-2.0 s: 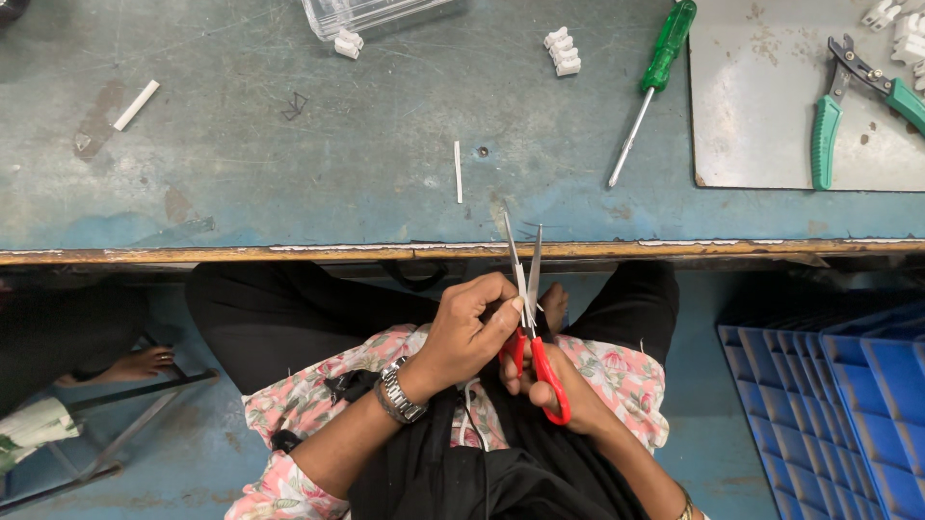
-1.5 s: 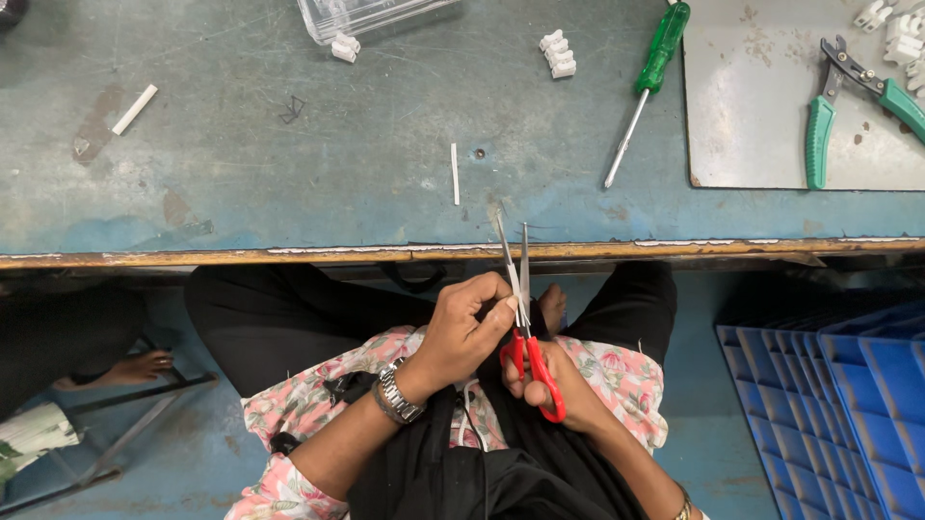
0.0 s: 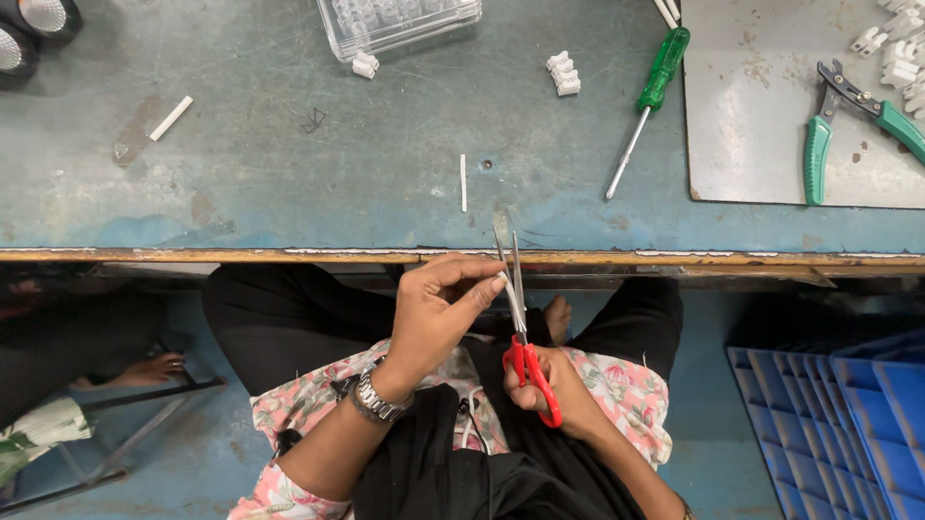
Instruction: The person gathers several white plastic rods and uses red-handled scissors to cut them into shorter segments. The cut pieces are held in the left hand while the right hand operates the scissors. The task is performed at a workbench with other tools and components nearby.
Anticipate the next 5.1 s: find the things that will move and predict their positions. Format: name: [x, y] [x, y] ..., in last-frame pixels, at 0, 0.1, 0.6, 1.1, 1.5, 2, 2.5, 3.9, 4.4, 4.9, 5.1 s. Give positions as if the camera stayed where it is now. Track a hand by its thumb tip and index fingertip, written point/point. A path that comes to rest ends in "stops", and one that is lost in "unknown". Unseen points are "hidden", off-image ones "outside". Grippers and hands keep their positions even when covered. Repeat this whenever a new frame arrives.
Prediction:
right hand: [523, 402]/[515, 382] [519, 403]/[514, 383] [508, 396]/[516, 383] [535, 401]/[520, 388] [541, 401]/[519, 388] [539, 405]/[526, 391] [533, 400]/[526, 391] [526, 387]/[524, 384] [526, 384]/[525, 382] [513, 374]/[523, 381] [527, 383]/[514, 376]

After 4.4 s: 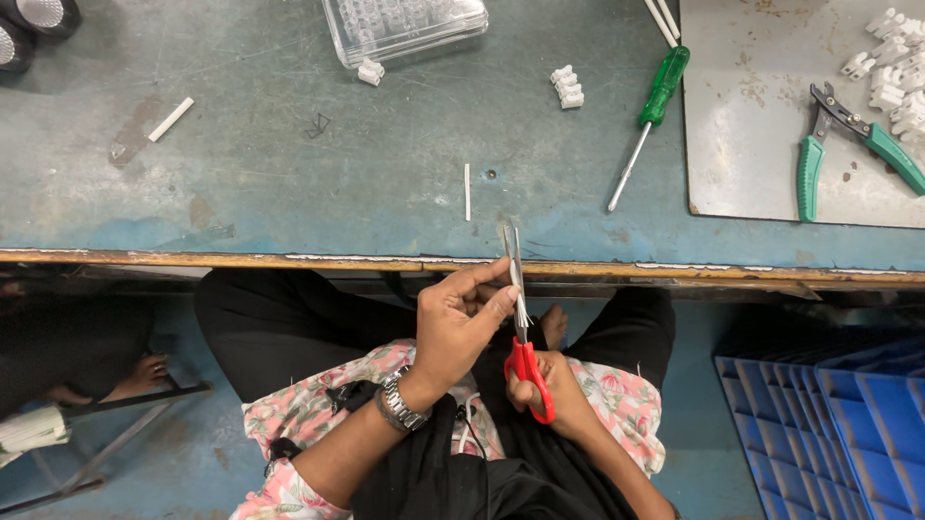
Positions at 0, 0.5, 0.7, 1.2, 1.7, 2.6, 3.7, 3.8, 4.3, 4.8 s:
red-handled scissors: [520, 328] [519, 326] [521, 327] [546, 333] [533, 342] [520, 350] [514, 346] stops
white rod with frayed end: [517, 293] [517, 294] [518, 295] [518, 299] [496, 278] [495, 273] [500, 281] [499, 281] stops
left hand: [513, 294]/[510, 261] [513, 296]/[510, 263] [516, 296]/[514, 263] [509, 293]/[514, 271] [487, 275]/[497, 262] [490, 279]/[482, 243] [493, 284]/[486, 262] [492, 284]/[486, 261] [487, 281]/[479, 262] [487, 282]/[480, 267]
right hand: [524, 395]/[522, 392] [511, 384]/[519, 391] [526, 394]/[511, 385] [559, 396]/[511, 380] [542, 410]/[507, 391] [525, 417]/[503, 402] [518, 412]/[504, 394] stops

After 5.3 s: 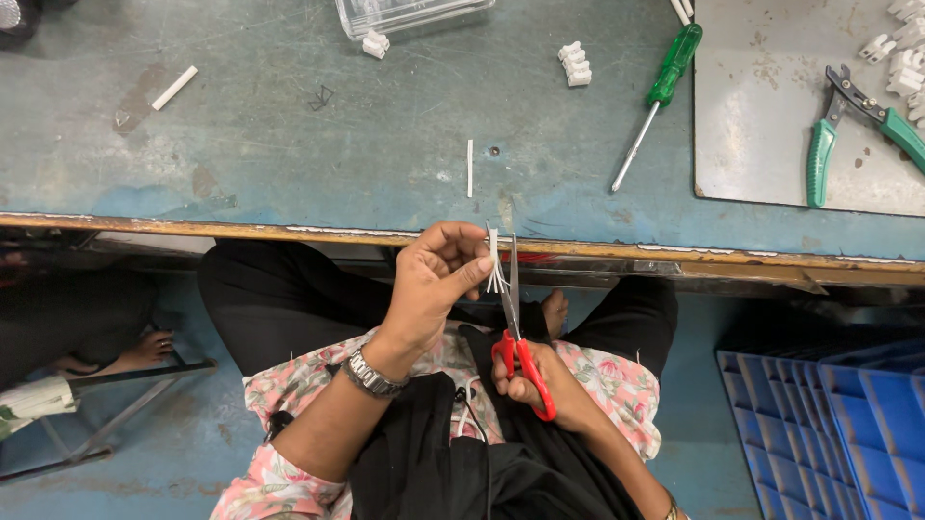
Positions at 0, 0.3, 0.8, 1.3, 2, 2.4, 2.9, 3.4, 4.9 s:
left hand: [488, 262]/[482, 238] [493, 265]/[487, 243] [491, 264]/[484, 253] [489, 277]/[497, 262] [492, 272]/[499, 267] [498, 266]/[504, 261] [498, 266]/[502, 259] [499, 271]/[502, 262] [501, 273]/[500, 266]

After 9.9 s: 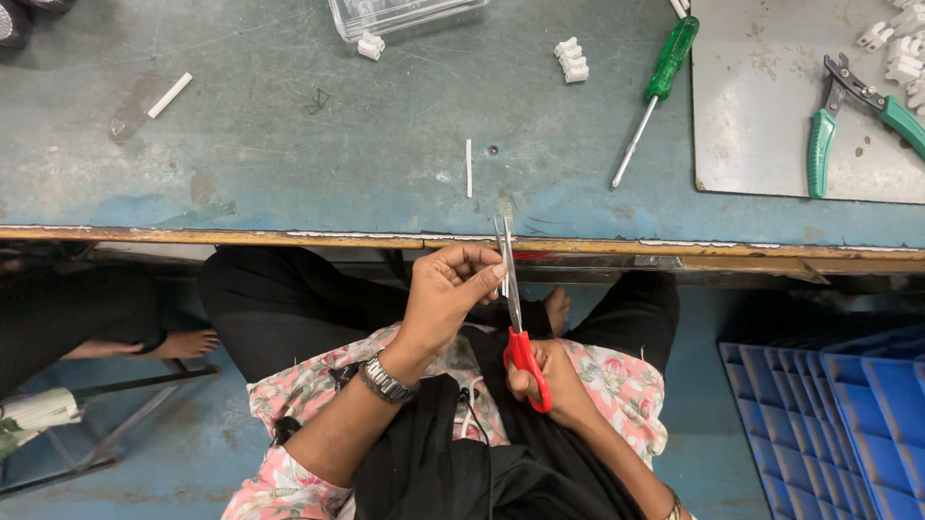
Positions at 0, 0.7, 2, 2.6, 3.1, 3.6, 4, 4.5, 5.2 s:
white rod with frayed end: [506, 264] [510, 271] [508, 273] [511, 275] [514, 278] [516, 278] [517, 279] [518, 285] [518, 287]
left hand: [499, 270]/[502, 263] [502, 279]/[506, 266] [505, 284]/[508, 285] [506, 284]/[505, 288] [510, 284]/[506, 292] [513, 284]/[507, 292] [514, 285]/[508, 293] [517, 292]/[510, 299] [517, 294]/[510, 301]

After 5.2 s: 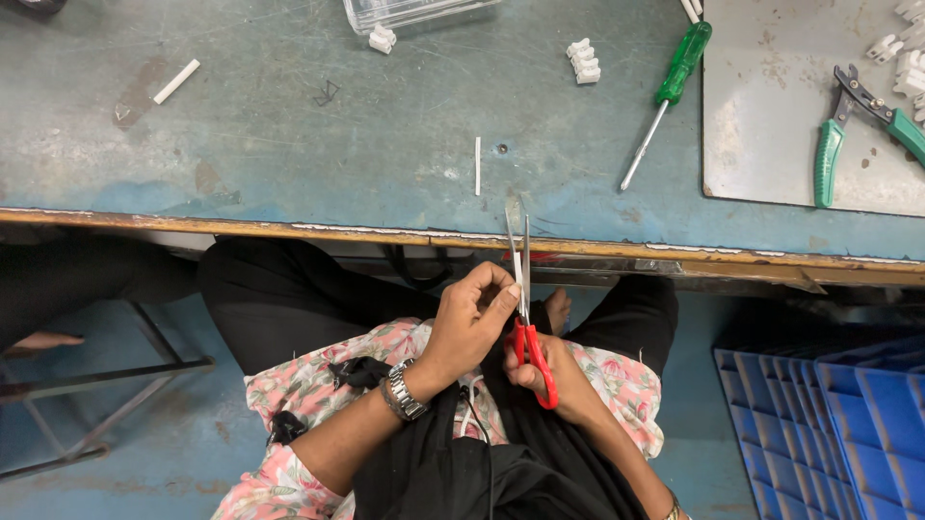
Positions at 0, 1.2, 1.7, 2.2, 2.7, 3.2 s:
white rod with frayed end: [517, 282] [514, 279] [511, 276] [508, 275] [510, 276] [498, 256]
left hand: [517, 288]/[510, 296] [513, 285]/[507, 294] [510, 282]/[506, 292] [507, 280]/[502, 292] [508, 281]/[504, 291] [494, 265]/[497, 270]

